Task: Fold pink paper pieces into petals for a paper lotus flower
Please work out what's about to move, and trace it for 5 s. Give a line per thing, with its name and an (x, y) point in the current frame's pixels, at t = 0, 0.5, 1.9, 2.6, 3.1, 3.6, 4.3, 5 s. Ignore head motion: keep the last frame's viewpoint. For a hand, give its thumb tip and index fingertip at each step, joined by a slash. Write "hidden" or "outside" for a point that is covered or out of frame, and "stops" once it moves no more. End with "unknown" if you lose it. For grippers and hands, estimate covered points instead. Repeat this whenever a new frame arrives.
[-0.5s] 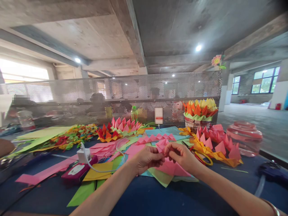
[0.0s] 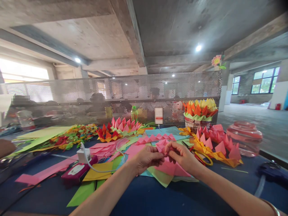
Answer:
left hand: (166, 155)/(164, 158) (167, 155)/(164, 159) (165, 154)/(167, 159) (167, 154)/(165, 159) (168, 156)/(166, 161) (168, 156)/(166, 162) (167, 156)/(165, 161) (163, 148)/(161, 151)
right hand: (168, 151)/(167, 153) (166, 151)/(166, 139) (168, 149)/(166, 138) (167, 150)/(166, 139) (167, 151)/(166, 136) (169, 149)/(166, 135) (172, 142)/(169, 151) (169, 146)/(167, 151)

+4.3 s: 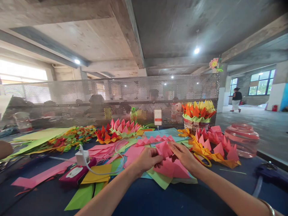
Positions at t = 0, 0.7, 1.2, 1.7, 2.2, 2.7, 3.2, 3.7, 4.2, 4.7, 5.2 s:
small folded pink paper petal: (164, 150) (163, 150) (163, 150) (163, 146) (164, 145) (164, 145) (164, 144) (163, 146) (163, 147) (163, 149) (163, 150)
left hand: (166, 158)/(164, 163) (162, 149)/(160, 153) (163, 150)/(161, 151) (161, 148)/(161, 152) (164, 152)/(164, 145) (163, 149)/(165, 147) (163, 148)/(164, 148) (163, 147)/(161, 145) (163, 147)/(164, 146) stops
right hand: (170, 144)/(168, 152) (168, 148)/(166, 152) (168, 147)/(167, 150) (169, 144)/(165, 146) (170, 143)/(169, 147) (169, 145)/(167, 148) (167, 149)/(168, 152) (167, 148)/(168, 148) (167, 149)/(163, 147) (166, 150)/(163, 149) (166, 149)/(164, 151)

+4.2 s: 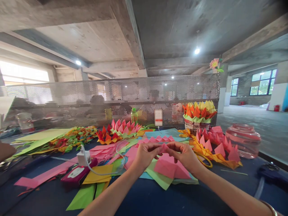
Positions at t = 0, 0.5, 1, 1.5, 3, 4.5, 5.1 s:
small folded pink paper petal: (164, 148) (164, 149) (164, 150) (165, 149) (165, 152) (164, 154) (163, 151)
left hand: (164, 148)/(165, 147) (164, 148)/(165, 147) (165, 148)/(165, 148) (167, 151)/(165, 153) (167, 153)/(163, 158) (166, 155)/(162, 162) (161, 151)/(159, 153)
right hand: (167, 149)/(164, 147) (167, 150)/(164, 149) (167, 150)/(165, 151) (168, 148)/(167, 149) (165, 154)/(168, 159) (168, 157)/(168, 160) (167, 152)/(170, 157)

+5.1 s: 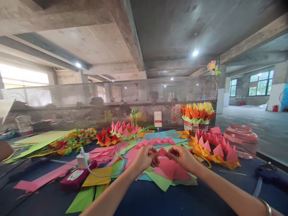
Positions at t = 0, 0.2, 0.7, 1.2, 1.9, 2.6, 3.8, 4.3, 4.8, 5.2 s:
small folded pink paper petal: (162, 152) (162, 153) (162, 149) (162, 145) (162, 148) (163, 154) (163, 156) stops
left hand: (160, 153)/(158, 154) (160, 153)/(157, 156) (158, 150)/(156, 155) (156, 143)/(159, 148) (159, 147)/(159, 150) (165, 157)/(165, 154) (164, 156)/(167, 157) stops
right hand: (166, 154)/(170, 158) (167, 154)/(170, 159) (169, 151)/(170, 153) (171, 148)/(169, 150) (169, 150)/(168, 152) (168, 154)/(167, 154) (168, 156)/(166, 154) stops

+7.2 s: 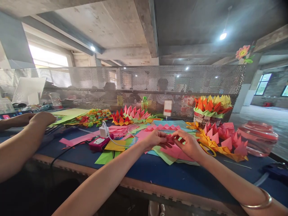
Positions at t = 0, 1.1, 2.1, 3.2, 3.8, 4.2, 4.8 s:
left hand: (172, 141)/(174, 140) (171, 140)/(173, 140) (173, 138)/(173, 141) (174, 139)/(172, 141) (174, 143)/(171, 143) (171, 146)/(168, 146) (174, 143)/(170, 144)
right hand: (174, 139)/(171, 138) (175, 140)/(169, 139) (176, 135)/(175, 138) (173, 139)/(171, 143) (172, 140)/(171, 143) (171, 142)/(171, 146) (172, 141)/(173, 145)

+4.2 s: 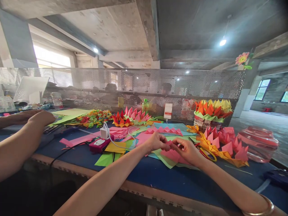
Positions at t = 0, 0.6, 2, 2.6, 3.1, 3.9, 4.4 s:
left hand: (172, 150)/(169, 149) (175, 146)/(171, 148) (173, 142)/(170, 144) (174, 144)/(170, 146) (176, 147)/(170, 147) (174, 146)/(171, 147) (174, 144)/(171, 146)

